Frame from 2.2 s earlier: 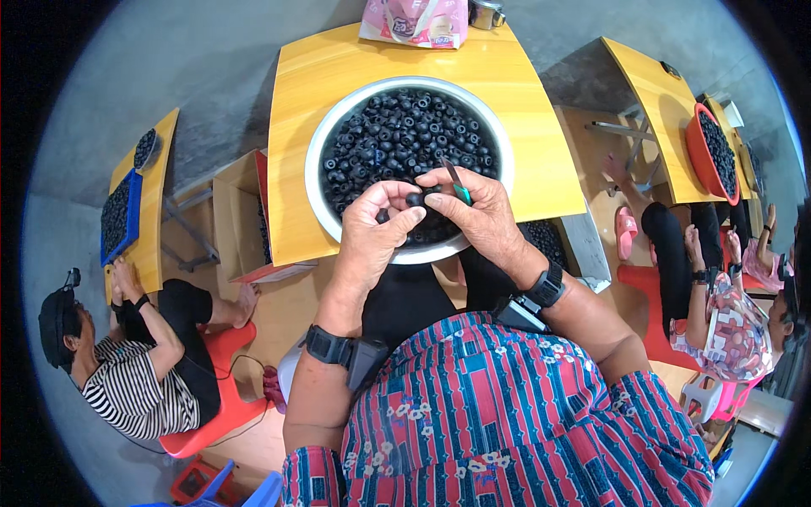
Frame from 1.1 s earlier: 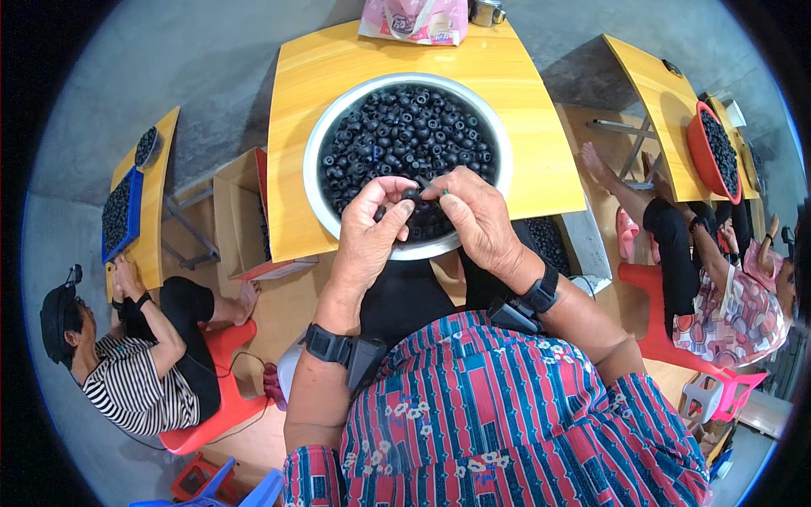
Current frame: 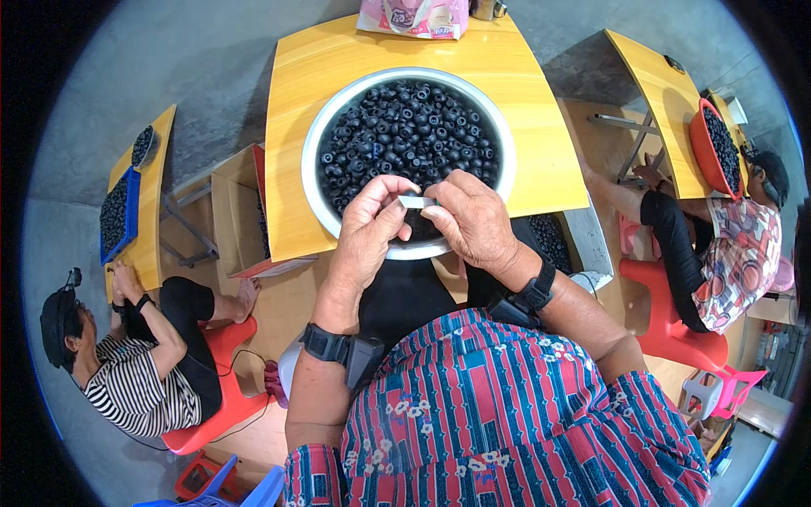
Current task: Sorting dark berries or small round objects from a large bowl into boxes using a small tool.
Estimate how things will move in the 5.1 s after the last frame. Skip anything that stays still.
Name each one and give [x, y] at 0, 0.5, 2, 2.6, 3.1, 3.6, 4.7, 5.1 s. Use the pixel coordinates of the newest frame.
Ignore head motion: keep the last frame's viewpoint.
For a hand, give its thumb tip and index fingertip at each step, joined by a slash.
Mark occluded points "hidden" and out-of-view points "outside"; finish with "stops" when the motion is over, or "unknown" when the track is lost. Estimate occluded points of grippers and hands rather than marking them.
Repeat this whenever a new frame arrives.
small green-handled knife: [428, 203] [428, 204] [432, 203] [438, 172] [458, 198] [462, 209] [453, 202] [457, 196]
left hand: [403, 198]/[414, 190] [406, 198]/[414, 195] [408, 199]/[414, 192] [413, 200]/[420, 192] [415, 201]/[418, 194] [416, 199]/[419, 190] [379, 202]/[375, 178] [381, 198]/[382, 177]
right hand: [427, 216]/[435, 203] [427, 213]/[438, 206] [429, 215]/[442, 204] [442, 186]/[447, 185] [432, 209]/[426, 185] [433, 206]/[434, 194] [436, 208]/[445, 207] [436, 205]/[443, 202]

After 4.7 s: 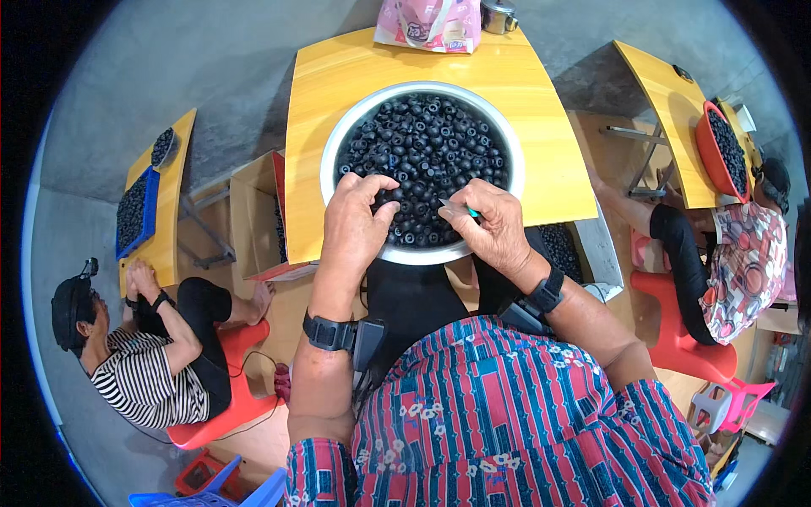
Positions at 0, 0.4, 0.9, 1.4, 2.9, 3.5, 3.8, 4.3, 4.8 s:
small green-handled knife: [464, 209] [467, 203] [474, 207] [478, 204] [441, 203] [441, 178] [470, 198] [457, 216] [455, 204]
dark round berry: hidden hidden [436, 204] [444, 202] [423, 192] stops
left hand: [393, 208]/[390, 186] [396, 204]/[397, 185] [432, 210]/[440, 194] [440, 204]/[446, 193] [420, 193]/[431, 197] stops
right hand: [447, 214]/[456, 213] [447, 211]/[455, 209] [447, 216]/[441, 191] [451, 211]/[447, 191] [441, 213]/[445, 202] [449, 190]/[449, 186] [450, 206]/[443, 182] [448, 222]/[433, 195] [447, 218]/[451, 203]

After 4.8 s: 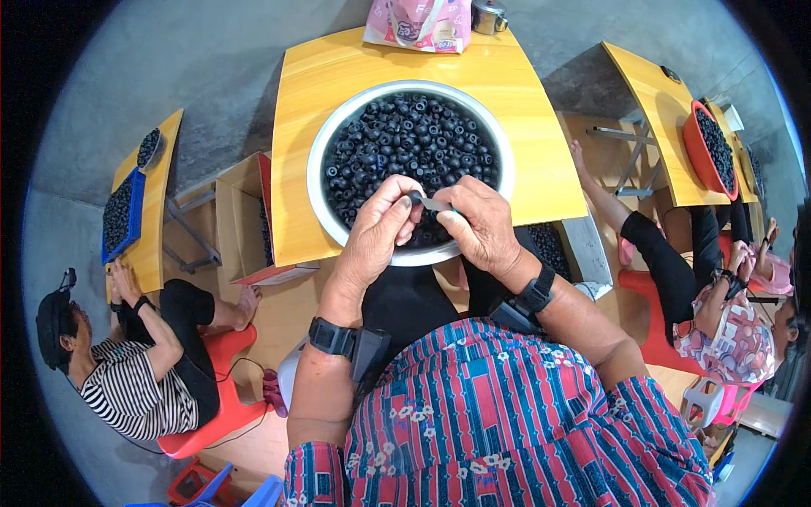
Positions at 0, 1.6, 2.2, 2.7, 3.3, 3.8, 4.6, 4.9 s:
small green-handled knife: [444, 205] [445, 180] [442, 179] [442, 179] [458, 207] [458, 206] [432, 209] [435, 207]
dark round berry: [414, 198] [333, 166] hidden hidden hidden hidden hidden hidden
left hand: [409, 196]/[422, 199] [318, 163]/[334, 164] [365, 169]/[360, 152] [379, 169]/[374, 161] [423, 202]/[424, 217] [421, 200]/[428, 207] [408, 193]/[420, 200] [410, 195]/[423, 199]
right hand: [436, 219]/[440, 204] [447, 192]/[446, 190] [449, 193]/[446, 190] [447, 194]/[445, 190] [438, 218]/[429, 193] stops

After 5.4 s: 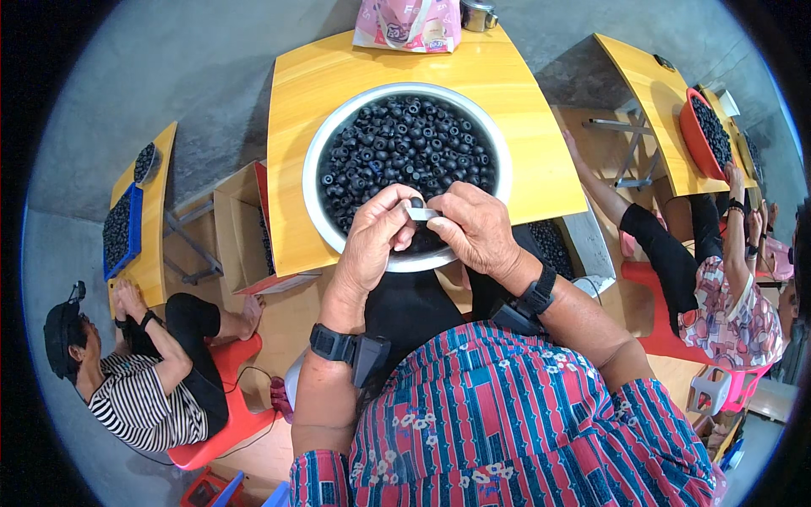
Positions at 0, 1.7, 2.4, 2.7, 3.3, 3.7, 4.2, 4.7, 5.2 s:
small green-handled knife: [432, 214] [429, 201] [435, 210] [435, 210] [437, 180] [455, 211] [447, 222] [458, 212] [457, 206]
dark round berry: [416, 203] [415, 198] [416, 201] [416, 201] [417, 203] [419, 202] [414, 197] [336, 187] hidden
left hand: [407, 201]/[421, 204] [404, 196]/[418, 202] [407, 197]/[421, 201] [408, 197]/[422, 203] [408, 198]/[421, 202] [409, 197]/[422, 199] [405, 192]/[421, 194] [319, 177]/[340, 180] [327, 179]/[331, 172]
right hand: [430, 224]/[436, 211] [430, 209]/[436, 201] [432, 219]/[436, 208] [432, 220]/[438, 208] [439, 202]/[441, 194] [434, 222]/[426, 189] [432, 231]/[424, 192] [435, 223]/[432, 192] [437, 217]/[432, 187]

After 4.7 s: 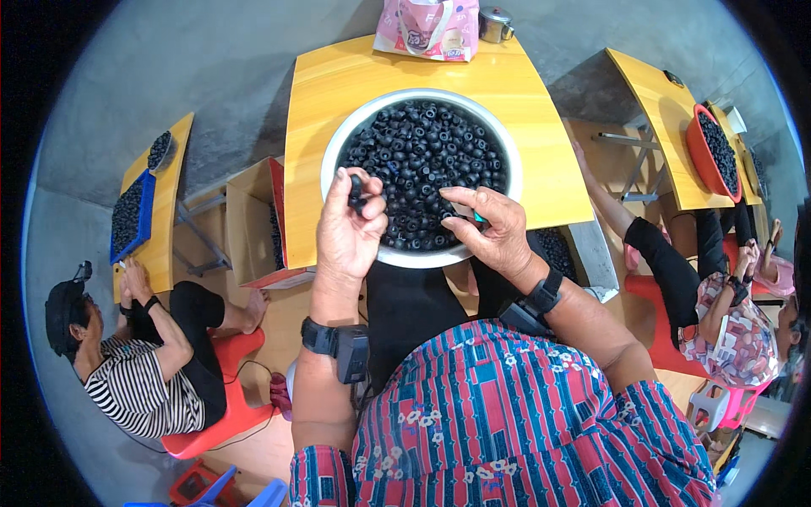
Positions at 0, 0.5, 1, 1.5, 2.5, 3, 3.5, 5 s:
small green-handled knife: [471, 214] [471, 209] [470, 207] [469, 201] [472, 201] [476, 201] [456, 202] [445, 202]
left hand: [339, 172]/[360, 177] [346, 176]/[350, 169] [376, 188]/[368, 174] [427, 214]/[427, 200] [439, 208]/[440, 197] [439, 212]/[442, 206] [426, 206]/[430, 198] [423, 206]/[429, 206]

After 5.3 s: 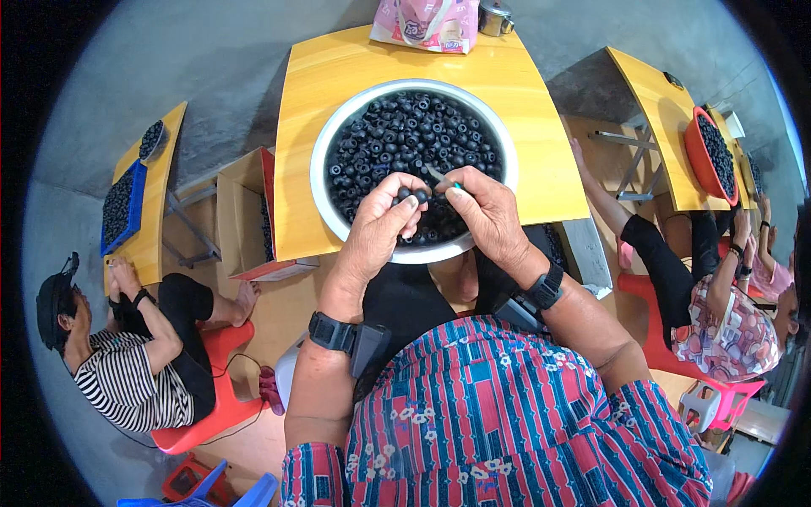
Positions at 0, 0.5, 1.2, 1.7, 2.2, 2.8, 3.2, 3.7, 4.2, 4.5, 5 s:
small green-handled knife: [447, 181] [455, 188] [448, 191] [435, 200] [432, 199] [454, 178] [441, 194] [440, 192] [450, 175] [453, 179] [443, 173]
dark round berry: [404, 194] [403, 191] [423, 195] [417, 190] [415, 189] [415, 188] [416, 185] [417, 182] [418, 178] [423, 187] [423, 188]
left hand: [417, 198]/[425, 195] [418, 198]/[424, 190] [417, 195]/[428, 194] [410, 189]/[421, 193] [408, 191]/[421, 193] [406, 184]/[421, 189] [409, 183]/[422, 184] [404, 179]/[413, 179] [411, 184]/[414, 178] [406, 178]/[417, 181] [412, 173]/[427, 173]
right hand: [446, 196]/[446, 187] [437, 204]/[434, 177] [432, 204]/[431, 185] [435, 209]/[439, 201] [432, 209]/[438, 201] [431, 194]/[433, 173] [426, 200]/[421, 176] [426, 191]/[423, 174] [424, 189]/[420, 170] [430, 195]/[424, 181] [427, 184]/[427, 173]

